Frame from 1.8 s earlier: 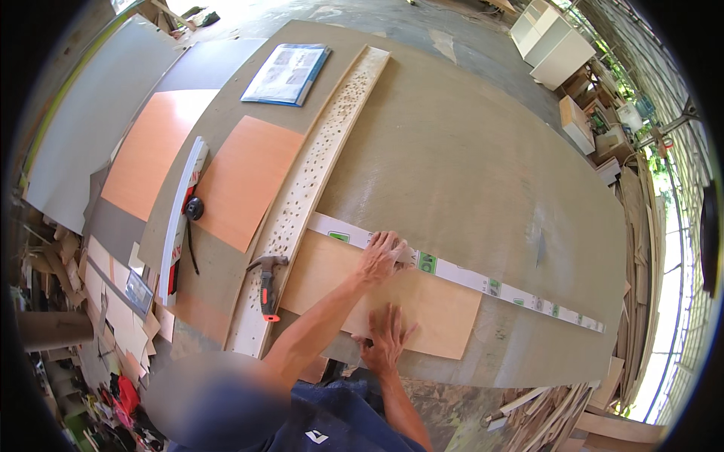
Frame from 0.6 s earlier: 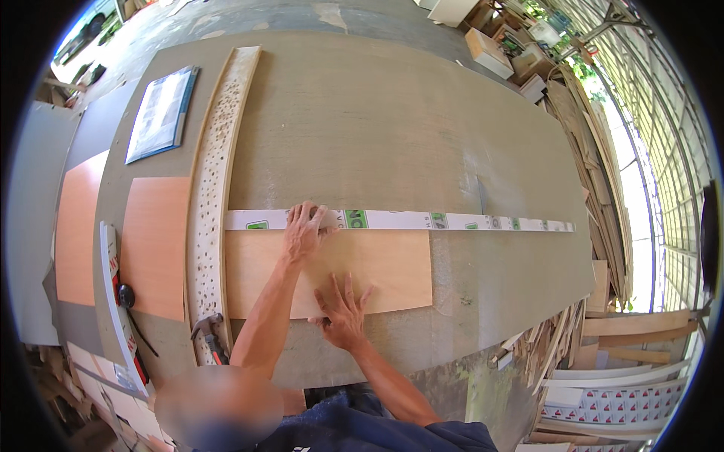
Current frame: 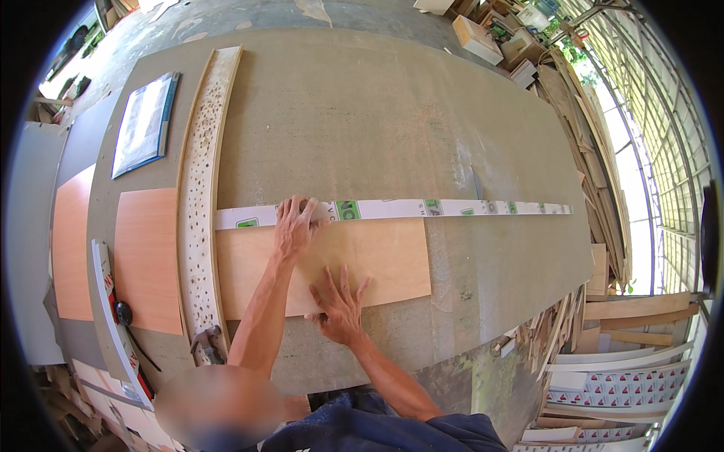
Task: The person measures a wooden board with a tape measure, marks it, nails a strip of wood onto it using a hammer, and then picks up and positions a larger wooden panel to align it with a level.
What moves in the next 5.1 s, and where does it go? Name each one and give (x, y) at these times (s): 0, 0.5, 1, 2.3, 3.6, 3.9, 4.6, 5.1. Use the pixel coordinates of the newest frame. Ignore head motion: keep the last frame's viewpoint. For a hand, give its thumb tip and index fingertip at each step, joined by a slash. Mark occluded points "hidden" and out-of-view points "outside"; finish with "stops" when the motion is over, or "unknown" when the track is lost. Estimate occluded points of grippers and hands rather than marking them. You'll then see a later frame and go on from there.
light plywood board: (326, 267) (325, 261) (325, 256) (328, 192) (344, 256) (364, 319) (370, 326) (368, 325)
longer white strip with green logos: (345, 210) (346, 205) (346, 200) (348, 144) (151, 327) stops
shorter white strip with green logos: (528, 208) (530, 205) (530, 200) (530, 200) (530, 200) (530, 200) (527, 198) (530, 226)
left hand: (325, 222)/(314, 201) (326, 217)/(314, 196) (325, 211)/(314, 190) (307, 155)/(305, 140) (167, 365)/(154, 366) (236, 366)/(242, 364) (378, 333)/(363, 309) (439, 317)/(413, 287)

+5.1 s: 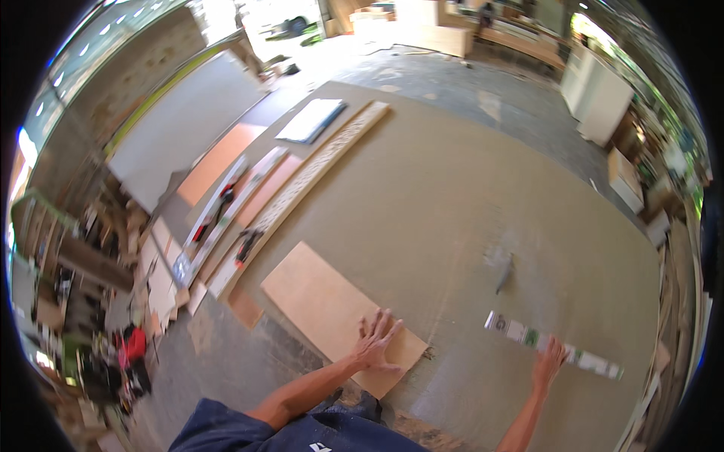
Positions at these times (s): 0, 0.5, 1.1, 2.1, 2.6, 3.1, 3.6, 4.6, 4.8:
light plywood board: (342, 316) (334, 307) (325, 298) (322, 290) (327, 293) (322, 290) (332, 281) (349, 258) (351, 255)
shorter white strip with green logos: (555, 348) (443, 323) (387, 281) (368, 272) (372, 275) (366, 271) (370, 259) (388, 231) (390, 228)
left hand: (402, 367)/(398, 321) (388, 321)/(380, 299) (336, 319)/(339, 287) (335, 311)/(344, 292) (371, 282)/(378, 267) (363, 278)/(368, 260) (369, 266)/(373, 251) (384, 240)/(391, 227) (387, 238)/(393, 225)
right hand: (539, 354)/(552, 338) (433, 324)/(442, 306) (347, 267)/(359, 258) (362, 344)/(389, 341) (330, 344)/(364, 336) (296, 321)/(313, 304) (304, 312)/(320, 293) (323, 288)/(338, 268) (323, 283)/(340, 264)

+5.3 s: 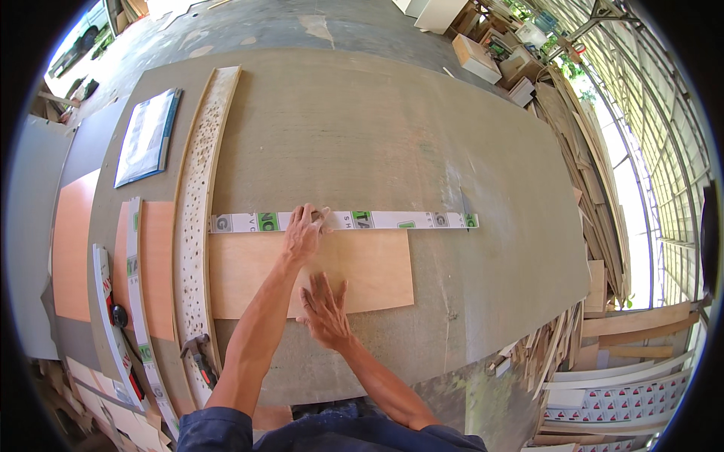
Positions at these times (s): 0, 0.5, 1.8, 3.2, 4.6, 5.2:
light plywood board: (313, 273) (312, 264) (314, 217) (421, 331) (481, 431) (532, 384)
shorter white strip with green logos: (345, 220) (344, 213) (272, 154) (104, 237) stops
left hand: (327, 230)/(326, 209) (326, 222)/(325, 201) (259, 167)/(256, 146) (312, 333)/(292, 316) (539, 315)/(546, 309) (539, 301)/(544, 295)
right hand: (300, 319)/(303, 289) (300, 310)/(303, 280) (300, 254)/(303, 224) (435, 339)/(457, 325) (473, 448)/(471, 451) (528, 399)/(527, 401)

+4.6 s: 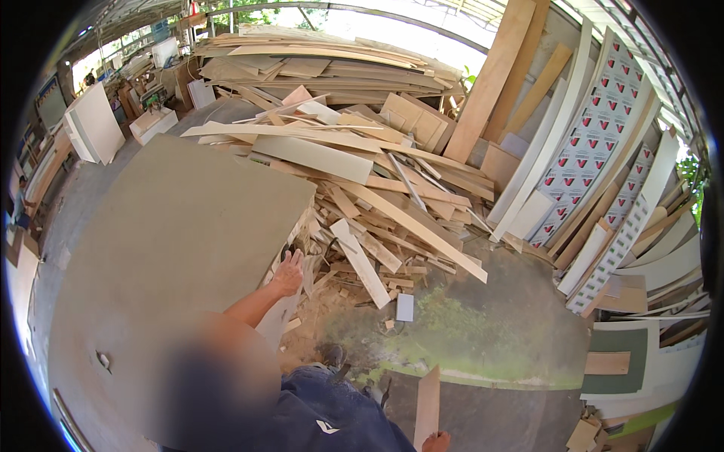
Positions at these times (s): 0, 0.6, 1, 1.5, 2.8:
light plywood board: (428, 411) (436, 302) (391, 196) (298, 180) hidden
left hand: (294, 284)/(299, 264) (286, 266)/(289, 250) (315, 294)/(307, 280) (351, 379)/(354, 385) outside
right hand: (436, 438)/(439, 440) (450, 323)/(453, 326) (415, 207)/(415, 203) (315, 162)/(312, 161) (245, 422)/(245, 422)

